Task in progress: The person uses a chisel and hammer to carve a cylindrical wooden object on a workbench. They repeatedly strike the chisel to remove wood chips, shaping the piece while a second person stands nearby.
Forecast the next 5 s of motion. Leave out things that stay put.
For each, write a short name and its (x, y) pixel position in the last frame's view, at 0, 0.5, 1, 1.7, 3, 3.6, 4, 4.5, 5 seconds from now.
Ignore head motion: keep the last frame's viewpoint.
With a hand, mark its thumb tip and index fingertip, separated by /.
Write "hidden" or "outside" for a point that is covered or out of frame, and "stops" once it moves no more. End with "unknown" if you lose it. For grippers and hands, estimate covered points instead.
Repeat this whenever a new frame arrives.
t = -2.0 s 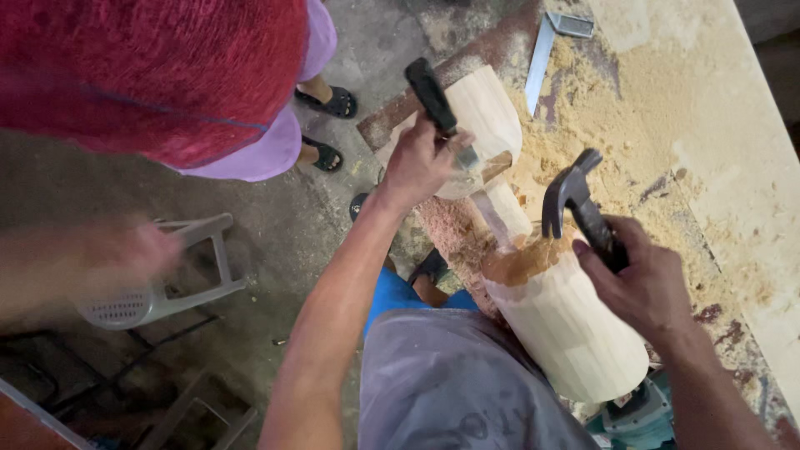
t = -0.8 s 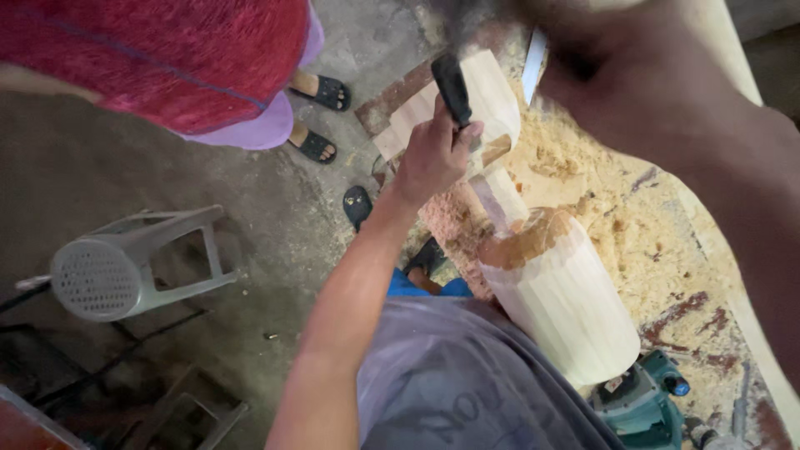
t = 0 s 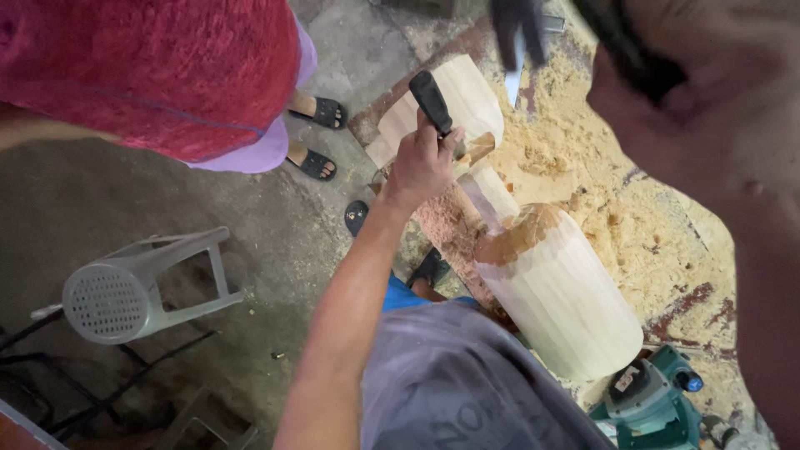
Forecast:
black-handled chisel: (441, 120) (437, 137) (438, 143) hidden (432, 147) hidden hidden hidden (461, 157)
black claw hammer: (631, 56) (604, 140) (591, 132) (603, 178) (615, 206) (607, 196) (610, 197) (606, 206) (610, 223)
left hand: (461, 132)/(441, 109) (453, 151)/(456, 134) (452, 156)/(443, 140) (451, 152)/(457, 134) (454, 151)/(450, 141) (458, 153)/(462, 135) (462, 157)/(470, 140) (460, 158)/(463, 133) (469, 172)/(466, 138)
right hand: (617, 67)/(617, 42) (556, 136)/(513, 109) (571, 138)/(516, 95) (544, 189)/(490, 135) (589, 211)/(563, 145) (552, 195)/(501, 154) (555, 190)/(500, 153) (557, 201)/(510, 169) (552, 212)/(532, 195)

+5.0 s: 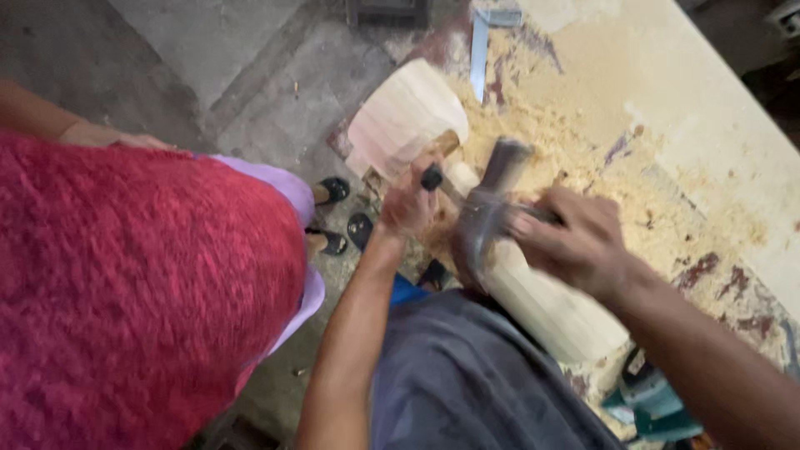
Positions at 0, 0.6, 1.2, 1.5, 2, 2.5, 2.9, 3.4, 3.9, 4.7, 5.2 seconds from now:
black-handled chisel: (432, 177) (439, 216) (446, 253) (400, 195) (412, 182) (404, 195) (399, 204) (402, 201) (383, 204) (334, 207) (303, 208)
black claw hammer: (550, 222) (553, 228) (569, 318) (555, 319) (599, 242) (541, 272) (568, 321) (566, 287) (564, 333) (562, 250) (619, 270)
left hand: (444, 190)/(432, 160) (437, 186)/(433, 159) (445, 243)/(449, 225) (425, 192)/(423, 189) (414, 190)/(417, 172) (414, 206)/(416, 176) (403, 208)/(409, 184) (401, 212)/(407, 182) (402, 199)/(400, 188) (415, 196)/(417, 172) (327, 200)/(326, 198)
right hand: (504, 218)/(465, 206) (520, 231)/(464, 216) (524, 315)/(486, 310) (508, 307)/(490, 281) (542, 245)/(545, 199) (465, 281)/(454, 251) (493, 317)/(464, 289) (479, 287)/(456, 252) (479, 328)/(438, 308) (479, 254)/(460, 195) (586, 276)/(603, 275)

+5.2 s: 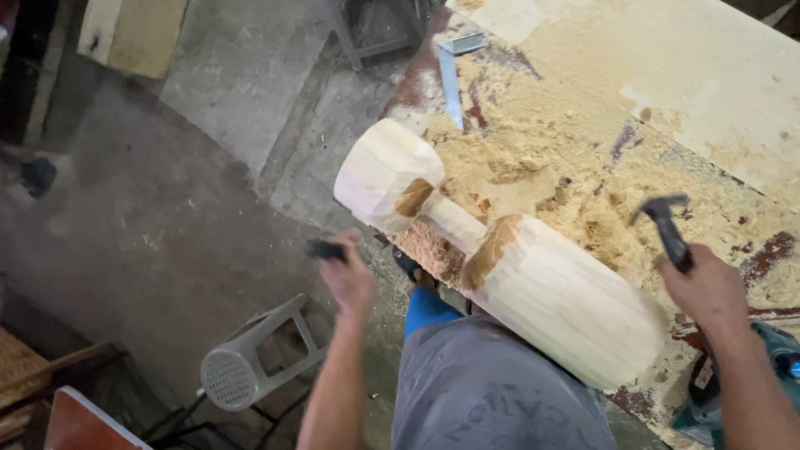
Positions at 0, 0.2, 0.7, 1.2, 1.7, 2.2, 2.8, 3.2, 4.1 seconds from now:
black-handled chisel: (334, 251) (304, 212) (356, 174) (376, 159) (344, 144) (323, 194) (379, 157) (388, 154) (400, 163)
black claw hammer: (679, 252) (698, 272) (671, 272) (671, 272) (671, 272) (671, 272) (721, 283) (537, 156) (352, 104)
carved cylindrical wooden piece: (502, 255) (502, 255) (505, 264) (501, 254) (520, 261) (499, 258) stops
left hand: (352, 240)/(352, 237) (319, 196)/(323, 205) (371, 173)/(369, 180) (389, 165)/(391, 164) (357, 138)/(348, 148) (337, 187)/(336, 187) (401, 167)/(398, 160) (405, 168)/(390, 147) (418, 180)/(402, 163)
right hand: (658, 260)/(684, 254) (686, 279)/(709, 274) (678, 352)/(660, 329) (696, 349)/(669, 322) (694, 343)/(682, 337) (652, 295)/(683, 281) (725, 262)/(745, 247) (578, 180)/(604, 148) (414, 125)/(354, 92)

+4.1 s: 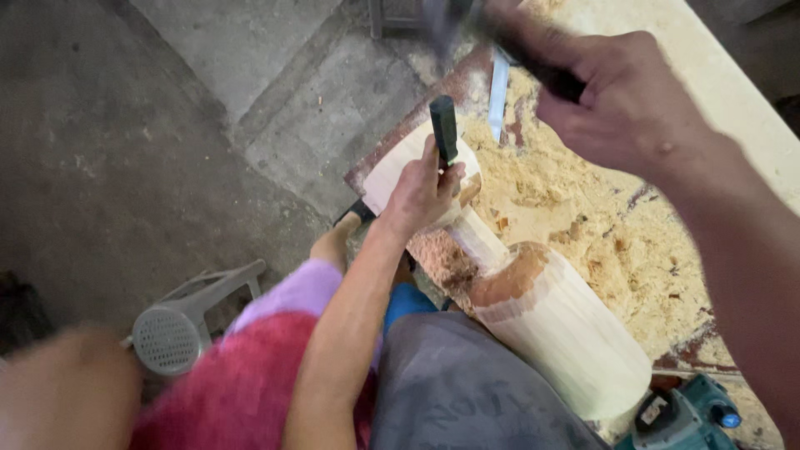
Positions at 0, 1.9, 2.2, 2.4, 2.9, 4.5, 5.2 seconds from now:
black-handled chisel: (448, 148) (452, 143) (455, 149) (449, 144) (508, 267) (457, 119) (456, 132)
black claw hammer: (544, 69) hidden hidden (504, 127) (642, 129) (608, 57) (654, 165)
left hand: (462, 170)/(448, 148) (466, 155)/(451, 138) (465, 160)/(451, 144) (462, 163)/(450, 149) (505, 253)/(508, 230) (469, 148)/(458, 115) (459, 155)/(460, 133)
right hand: (537, 113)/(485, 56) (577, 141)/(565, 121) (553, 133)/(541, 115) (538, 144)/(518, 125) (624, 144)/(586, 63) (581, 88)/(549, 19) (596, 139)/(554, 74)

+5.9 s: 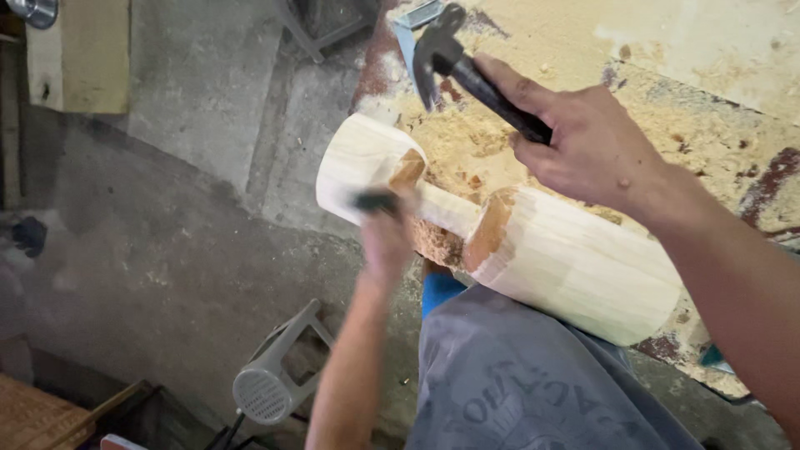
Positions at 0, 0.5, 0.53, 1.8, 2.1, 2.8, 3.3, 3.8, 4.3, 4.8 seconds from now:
black-handled chisel: (381, 201) (340, 154) (341, 154) (353, 163) (354, 165) (347, 176) (361, 191) (365, 191) hidden hidden
black claw hammer: (519, 115) (459, 113) (453, 108) (479, 102) (493, 104) (455, 92) (447, 137) (503, 171) (446, 192) (473, 205)
left hand: (410, 203)/(410, 191) (364, 155)/(351, 148) (364, 155)/(351, 148) (377, 171)/(348, 150) (375, 171)/(347, 152) (375, 182)/(360, 171) (385, 194)/(372, 188) (380, 189)/(367, 184) (381, 195)/(357, 177) (380, 204)/(370, 190)
right hand: (524, 145)/(489, 65) (451, 112)/(358, 51) (440, 106)/(347, 45) (397, 113)/(308, 97) (426, 117)/(336, 113) (449, 109)/(375, 22) (438, 156)/(349, 137) (449, 171)/(359, 162) (417, 202)/(328, 175) (419, 221)/(396, 185)

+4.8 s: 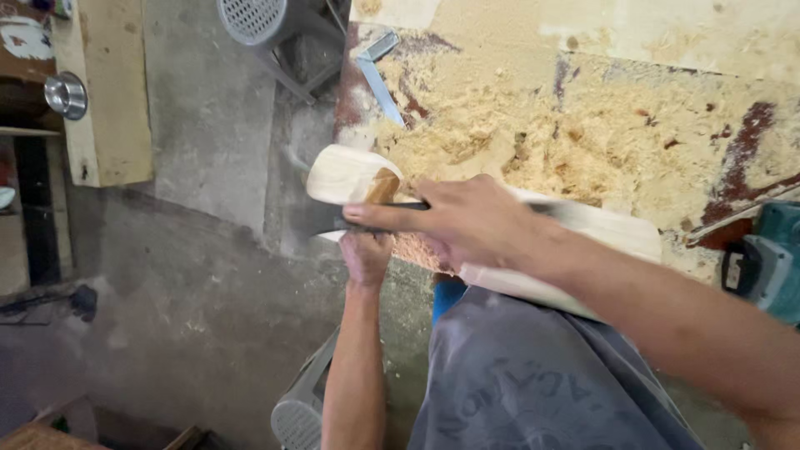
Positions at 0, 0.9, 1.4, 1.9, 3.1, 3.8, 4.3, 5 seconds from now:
black claw hammer: (425, 215) (484, 202) (458, 209) (439, 211) (470, 204) (488, 211) (495, 212) (486, 219)
left hand: (379, 222)/(367, 210) (361, 208)/(352, 209) (367, 219)/(359, 211) (372, 221)/(364, 213) (355, 208)/(350, 211) (381, 214)/(375, 203) (384, 221)/(376, 206) (392, 234)/(389, 223)
right hand: (387, 235)/(342, 209) (486, 213)/(437, 146) (417, 220)/(346, 221) (429, 230)/(362, 222) (448, 221)/(409, 191) (450, 229)/(390, 226) (461, 235)/(402, 231) (460, 218)/(400, 232)

